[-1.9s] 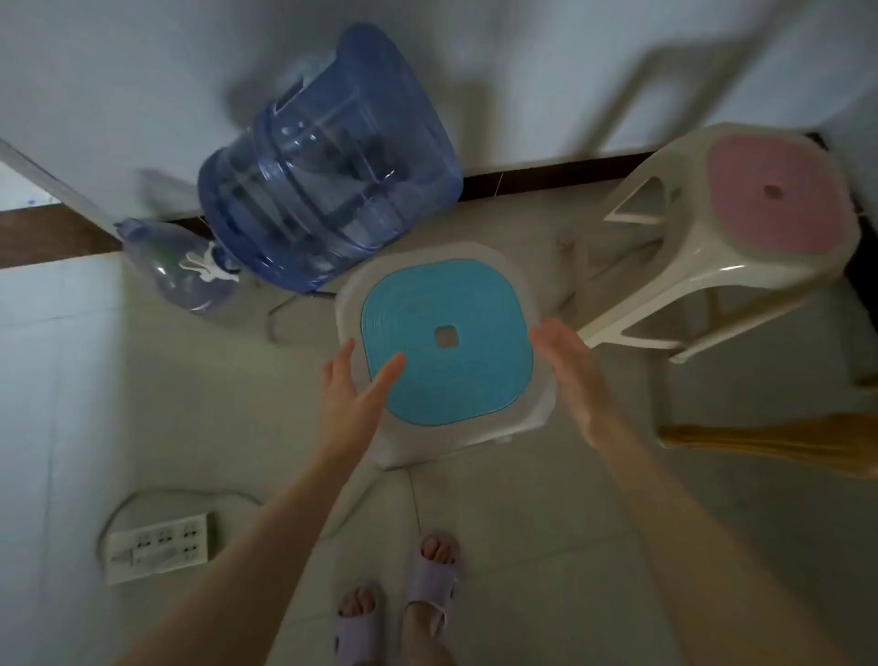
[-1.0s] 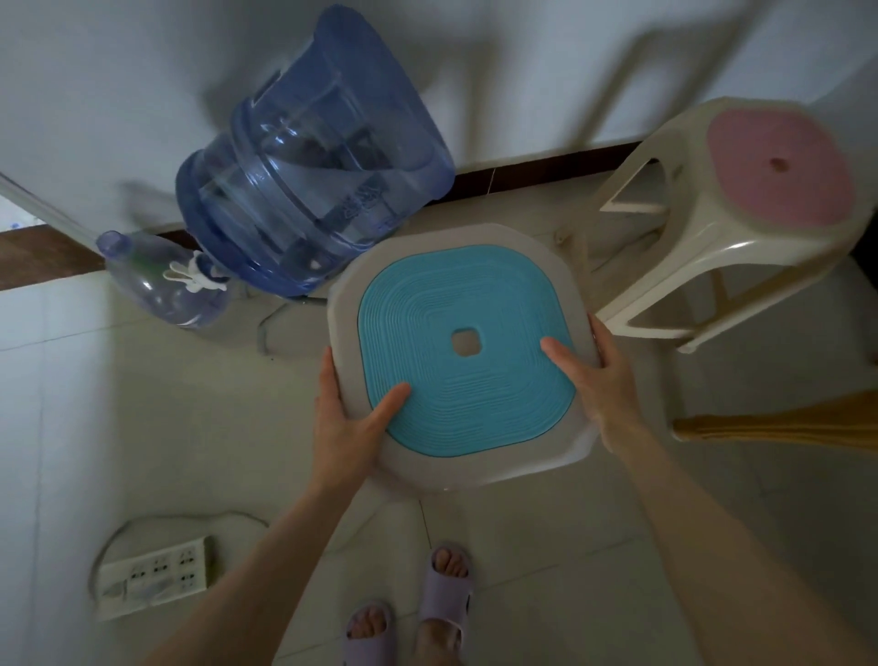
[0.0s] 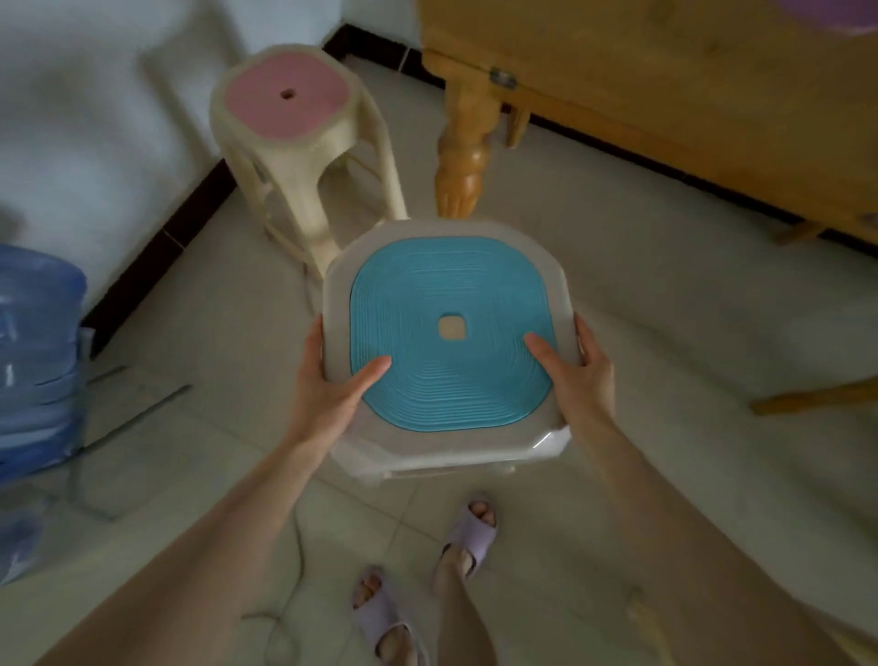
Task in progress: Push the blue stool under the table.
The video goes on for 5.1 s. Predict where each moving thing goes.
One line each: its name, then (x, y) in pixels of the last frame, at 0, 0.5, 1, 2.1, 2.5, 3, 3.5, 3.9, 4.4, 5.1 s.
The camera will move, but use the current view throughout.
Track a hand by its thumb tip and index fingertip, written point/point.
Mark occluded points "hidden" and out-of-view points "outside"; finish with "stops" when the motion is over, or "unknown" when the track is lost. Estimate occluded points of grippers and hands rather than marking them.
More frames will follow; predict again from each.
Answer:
gray stool with blue seat: (451, 346) (572, 327) (590, 291) (584, 234) (587, 239) (590, 239) (591, 238) (594, 237) (602, 244) (602, 244)
left hand: (395, 362)/(347, 314) (523, 318)/(487, 272) (551, 276)/(532, 243) (552, 211)/(528, 183) (557, 214)/(534, 185) (559, 215)/(534, 187) (559, 219)/(525, 191) (571, 236)/(518, 207) (563, 238)/(516, 203) (460, 176)/(411, 146)
right hand: (526, 336)/(566, 311) (639, 329)/(670, 322) (649, 296)/(679, 297) (637, 236)/(659, 240) (643, 240)/(665, 245) (647, 239)/(670, 244) (642, 244)/(677, 255) (630, 257)/(670, 268) (632, 257)/(674, 267) (547, 157)/(566, 173)

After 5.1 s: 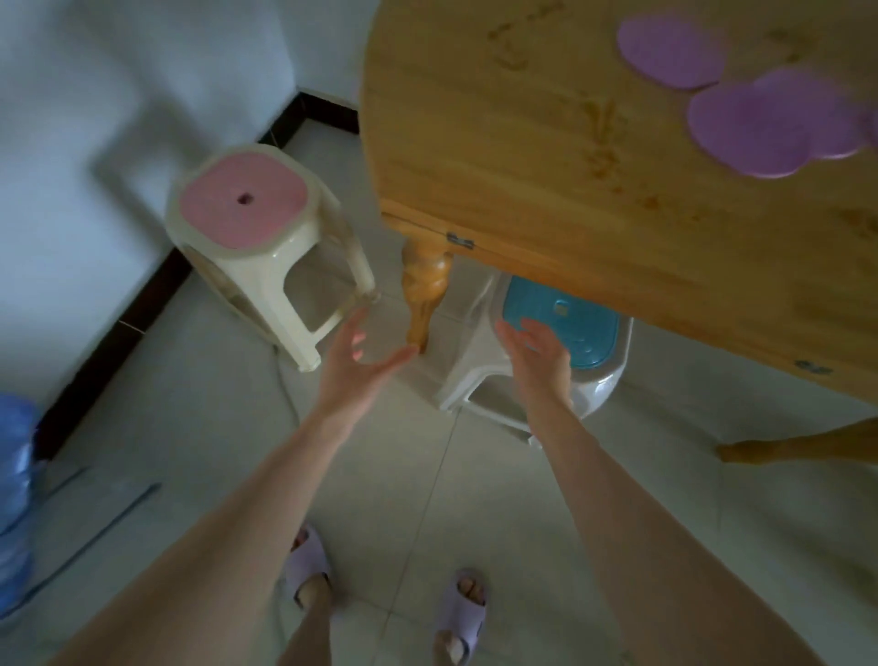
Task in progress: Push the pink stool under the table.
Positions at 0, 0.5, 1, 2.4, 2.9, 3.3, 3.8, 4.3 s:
cream stool with pink seat: (254, 222) (254, 222) (254, 222) (270, 235) (274, 224) (293, 182) (340, 152) (382, 160)
left hand: (417, 346)/(367, 304) (173, 277)/(143, 243) (128, 212)/(108, 195) (203, 173)/(198, 166) (205, 165)/(207, 153) (221, 112)/(228, 100) (288, 77)/(297, 62) (349, 83)/(362, 76)
right hand: (500, 318)/(519, 316) (250, 241)/(270, 252) (207, 198)/(240, 210) (271, 206)/(322, 222) (270, 183)/(321, 201) (284, 142)/(333, 162) (337, 114)/(380, 143) (383, 125)/(414, 157)

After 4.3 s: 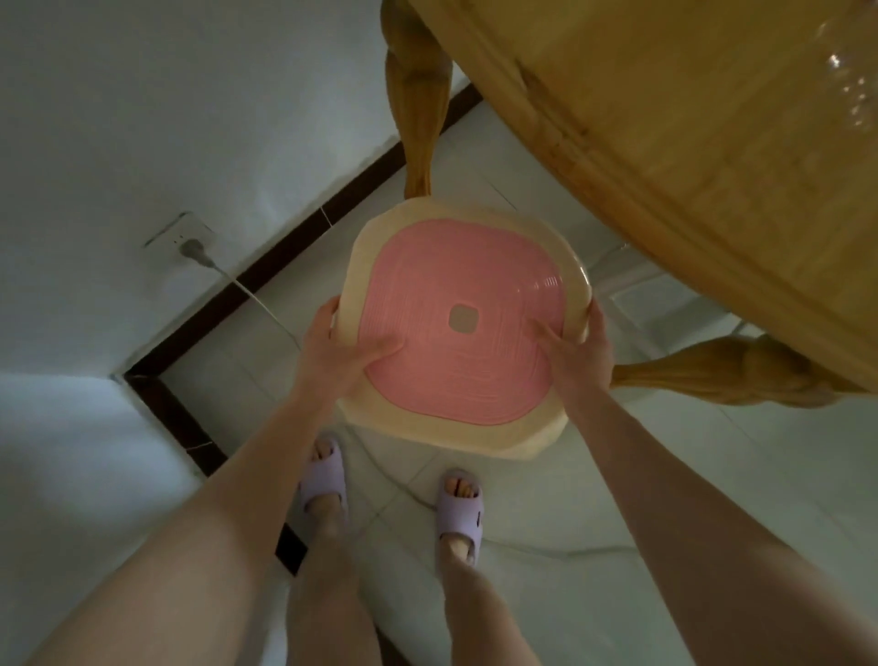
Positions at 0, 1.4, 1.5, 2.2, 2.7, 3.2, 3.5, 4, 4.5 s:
cream stool with pink seat: (462, 324) (502, 255) (502, 256) (500, 254) (501, 254) (502, 254) (503, 253) (488, 244) (497, 269)
left hand: (404, 333)/(348, 293) (458, 222)/(431, 176) (459, 226)/(428, 180) (453, 241)/(415, 189) (452, 242)/(416, 189) (456, 243)/(417, 191) (456, 242)/(417, 188) (438, 222)/(397, 161) (313, 215)/(236, 152)
right hand: (526, 316)/(586, 290) (558, 263)/(617, 284) (555, 269)/(618, 292) (527, 288)/(594, 314) (528, 289)/(594, 315) (530, 288)/(597, 313) (529, 287)/(599, 315) (515, 276)/(576, 279) (425, 228)/(493, 220)

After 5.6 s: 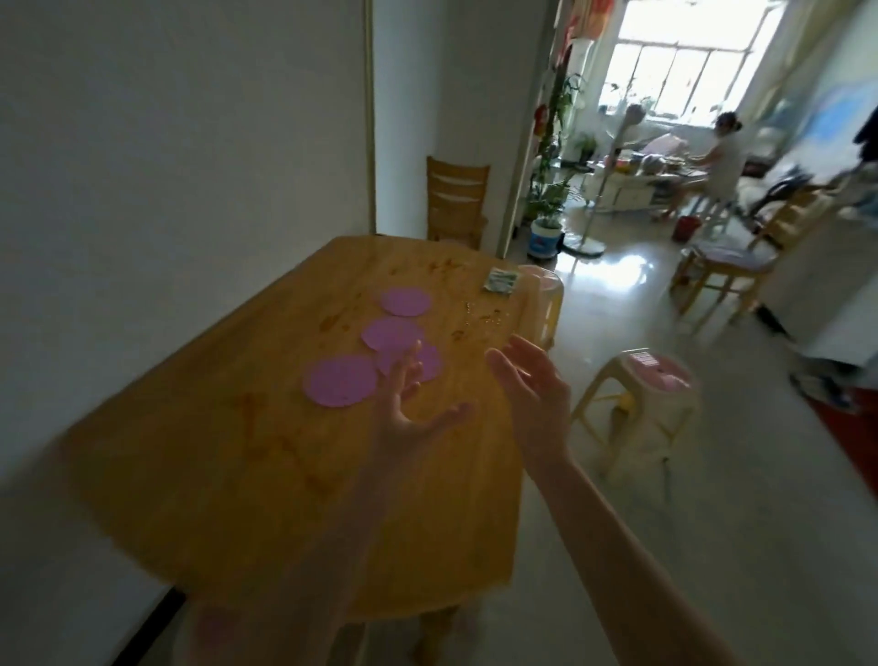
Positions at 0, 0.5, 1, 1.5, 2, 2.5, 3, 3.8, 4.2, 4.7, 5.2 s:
cream stool with pink seat: (649, 389) (649, 389) (649, 389) (649, 389) (649, 389) (649, 389) (648, 387) (620, 377) (579, 385) (541, 393) (510, 396)
left hand: (484, 399)/(422, 339) (823, 363)/(779, 310) (848, 299)/(804, 277) (797, 272)/(753, 267) (721, 289)/(689, 288) (677, 337)/(643, 343) (667, 371)/(630, 381) (642, 373)/(615, 379) (605, 382)/(579, 395) (569, 389)/(546, 409) (534, 399)/(514, 415)
right hand: (489, 350)/(500, 335) (816, 342)/(821, 337) (852, 292)/(856, 293) (784, 271)/(783, 272) (714, 292)/(711, 295) (684, 334)/(680, 337) (678, 362)/(675, 358) (646, 352)/(638, 342) (599, 359)/(589, 350) (554, 366)/(541, 357) (521, 372)/(509, 363)

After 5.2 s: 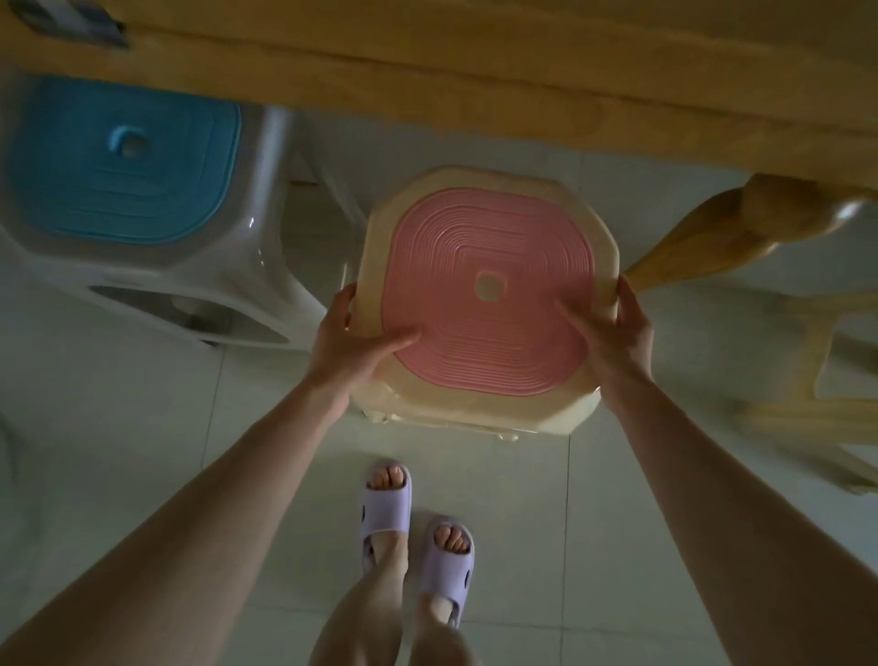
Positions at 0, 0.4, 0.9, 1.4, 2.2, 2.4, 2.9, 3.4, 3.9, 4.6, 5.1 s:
cream stool with pink seat: (487, 295) (481, 265) (478, 261) (478, 250) (474, 242) (473, 241) (470, 238) (462, 352) stops
left hand: (425, 334)/(375, 285) (418, 288)/(371, 242) (438, 313)/(374, 272) (430, 316)/(349, 267) (423, 288)/(345, 242) (426, 287)/(346, 241) (426, 289)/(346, 242) (464, 350)/(370, 277) (802, 522)/(635, 356) outside outside
right hand: (551, 295)/(599, 268) (545, 250)/(583, 233) (526, 299)/(611, 284) (517, 315)/(592, 296) (512, 289)/(593, 270) (511, 286)/(592, 266) (513, 286)/(596, 267) (576, 316)/(641, 296) outside outside outside

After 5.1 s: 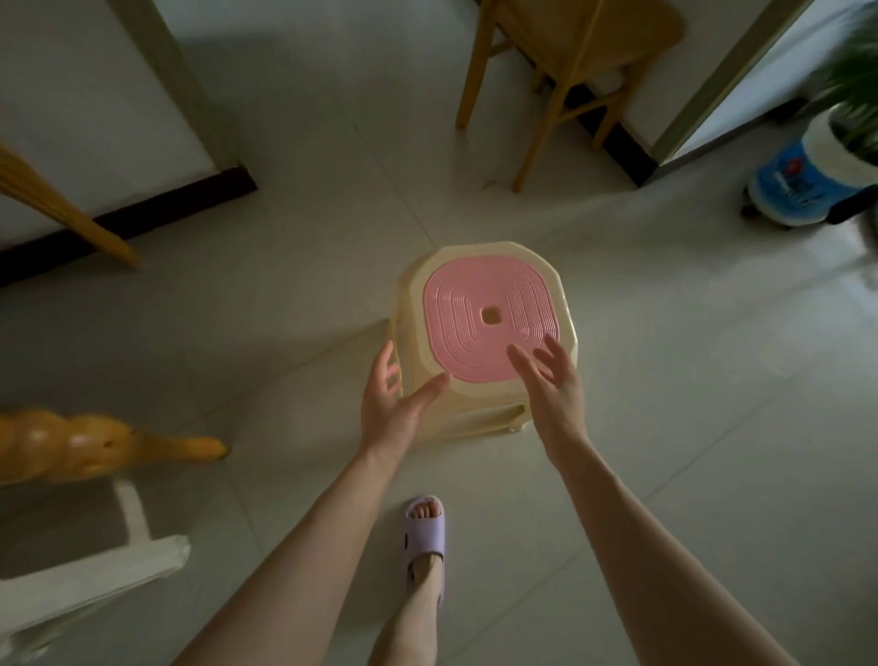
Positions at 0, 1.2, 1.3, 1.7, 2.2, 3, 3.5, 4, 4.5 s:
cream stool with pink seat: (490, 323) (481, 327) (475, 321) (405, 268) (273, 244) (189, 235) (153, 258) (136, 268) (114, 273)
left hand: (449, 375)/(391, 340) (462, 341)/(414, 332) (458, 337)/(405, 331) (386, 287)/(330, 295) (241, 252)/(200, 290) (181, 240)/(153, 297) (143, 257)/(131, 318) (138, 266)/(132, 324) (124, 271)/(117, 325)
right hand: (509, 348)/(542, 328) (531, 302)/(549, 281) (527, 296)/(545, 271) (452, 226)/(465, 192) (291, 184)/(303, 153) (157, 147)/(161, 136) (113, 186)/(106, 176) (98, 198)/(75, 188) (74, 206)/(58, 195)

